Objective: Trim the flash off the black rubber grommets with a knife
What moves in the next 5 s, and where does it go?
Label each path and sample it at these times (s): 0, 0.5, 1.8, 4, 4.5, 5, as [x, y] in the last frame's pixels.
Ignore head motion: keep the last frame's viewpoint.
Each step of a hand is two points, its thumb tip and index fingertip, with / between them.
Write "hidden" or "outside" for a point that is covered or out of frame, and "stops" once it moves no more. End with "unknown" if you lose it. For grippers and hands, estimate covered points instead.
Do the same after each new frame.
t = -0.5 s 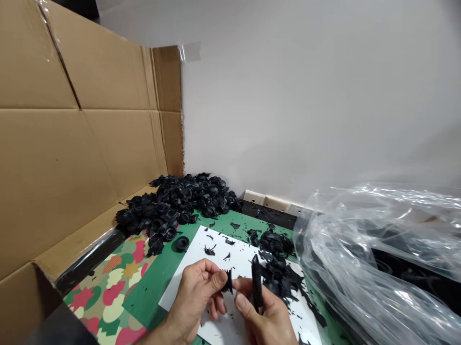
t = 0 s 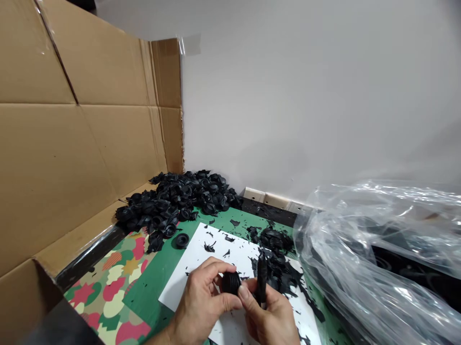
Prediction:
black-handled knife: [261, 282] [265, 281] hidden hidden hidden [270, 260]
black rubber grommet: [181, 241] [181, 241] [181, 241] [181, 241] [177, 245] [206, 257]
left hand: [244, 301]/[236, 271] [234, 284]/[232, 277] [238, 300]/[242, 292] [178, 227]/[187, 226] [178, 254]/[188, 242] [207, 256]/[205, 250]

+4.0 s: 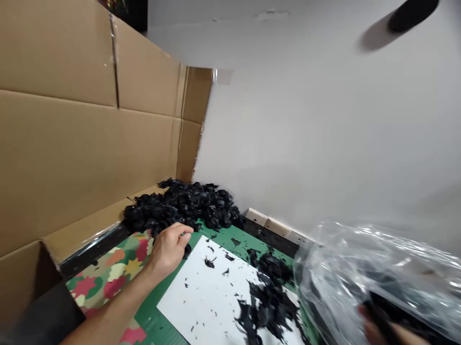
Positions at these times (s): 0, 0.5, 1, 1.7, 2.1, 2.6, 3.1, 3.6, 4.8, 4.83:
black-handled knife: hidden hidden [272, 284] [254, 289] [248, 288] [246, 289] [248, 291] [251, 290] [245, 287] [245, 287]
black rubber grommet: [187, 251] [183, 251] [215, 269] [225, 278] [225, 285] [226, 283] [225, 284] [225, 284] [221, 286] [221, 286]
left hand: [187, 234]/[195, 234] [182, 260]/[193, 250] [214, 267]/[211, 262] [226, 275]/[216, 285] [229, 274]/[220, 273] [225, 297]/[230, 275] [222, 292]/[223, 275] [222, 290]/[224, 277] [226, 300]/[224, 285] [226, 300]/[224, 286]

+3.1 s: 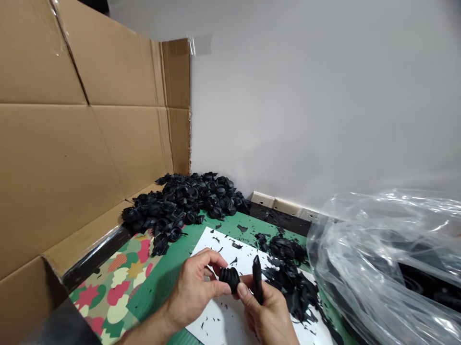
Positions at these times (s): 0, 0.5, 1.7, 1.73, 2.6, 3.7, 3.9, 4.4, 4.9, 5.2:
black-handled knife: [257, 282] [260, 281] [254, 278] [254, 278] [251, 285] [270, 270] [268, 276] [261, 283] [271, 276] [264, 283]
black rubber grommet: [230, 279] [230, 279] [226, 281] [226, 281] [222, 284] [226, 281] stops
left hand: [228, 288]/[227, 270] [228, 286]/[228, 271] [234, 295]/[229, 280] [234, 295]/[230, 280] [221, 286]/[232, 283] [228, 289]/[233, 278] [230, 287]/[231, 274] [234, 289]/[227, 271] [228, 286]/[230, 271] [229, 287]/[232, 275]
right hand: [236, 280]/[234, 293] [240, 279]/[236, 290] [236, 277]/[233, 290] [236, 277]/[233, 290] [233, 279]/[231, 291] [259, 273]/[257, 279] [255, 274]/[256, 285] [238, 281]/[236, 282] [257, 270]/[249, 275] [243, 275]/[240, 284]

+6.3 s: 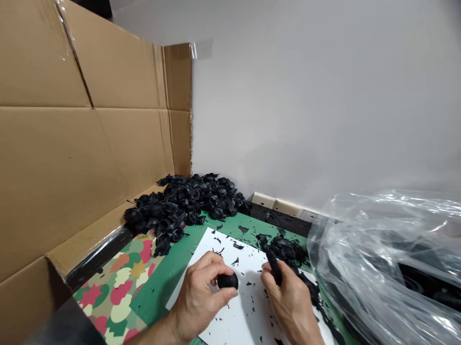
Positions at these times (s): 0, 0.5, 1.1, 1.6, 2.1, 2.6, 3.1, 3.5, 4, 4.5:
black-handled knife: [274, 268] [270, 275] [265, 278] [253, 280] [252, 280] [257, 279] [259, 281] stops
left hand: [229, 288]/[236, 279] [232, 285]/[234, 272] [230, 281]/[234, 270] [232, 288]/[234, 274] [236, 291]/[235, 276] [233, 284]/[236, 277] [232, 284]/[233, 265] [230, 281]/[229, 261] [232, 281]/[231, 269] [230, 282]/[231, 268]
right hand: [262, 270]/[261, 274] [255, 268]/[254, 282] [247, 274]/[250, 291] [233, 277]/[233, 290] [232, 277]/[235, 291] [236, 276]/[237, 292] [240, 275]/[240, 291] [242, 274]/[245, 290] stops

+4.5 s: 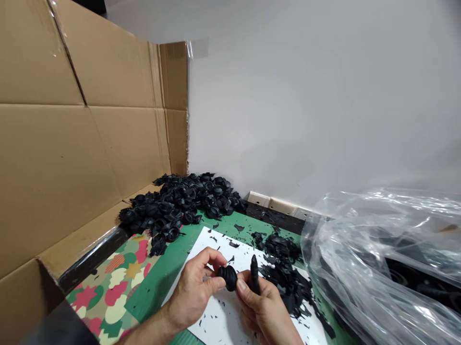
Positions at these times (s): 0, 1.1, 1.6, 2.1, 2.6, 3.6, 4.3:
left hand: [225, 281]/[226, 268] [233, 294]/[235, 267] [230, 290]/[232, 270] [229, 288]/[232, 271] [228, 290]/[234, 277] [234, 289]/[232, 270] [233, 279]/[230, 266]
right hand: [234, 274]/[238, 288] [234, 277]/[238, 293] [238, 276]/[245, 296] [239, 275]/[246, 297] [238, 274]/[244, 296] [231, 277]/[231, 288] [231, 277]/[237, 291]

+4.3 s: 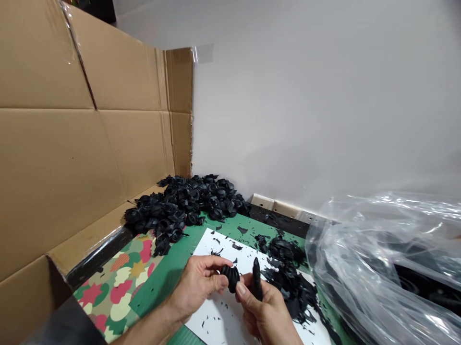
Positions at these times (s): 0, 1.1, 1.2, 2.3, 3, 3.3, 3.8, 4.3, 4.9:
black-handled knife: [257, 281] [255, 285] [251, 287] [271, 278] [264, 284] [260, 284] [260, 282] [263, 282] [251, 283]
left hand: [236, 279]/[234, 267] [230, 288]/[235, 277] [229, 288]/[235, 282] [235, 291]/[241, 276] [231, 288]/[236, 271] [233, 290]/[235, 269] [232, 285]/[235, 269] [230, 283]/[234, 269] [234, 282]/[228, 270]
right hand: [234, 278]/[240, 293] [240, 277]/[241, 293] [238, 279]/[237, 294] [255, 271]/[261, 287] [239, 279]/[240, 289] [236, 280]/[237, 292] [237, 278]/[239, 292] [239, 275]/[239, 290] [230, 280]/[229, 287]

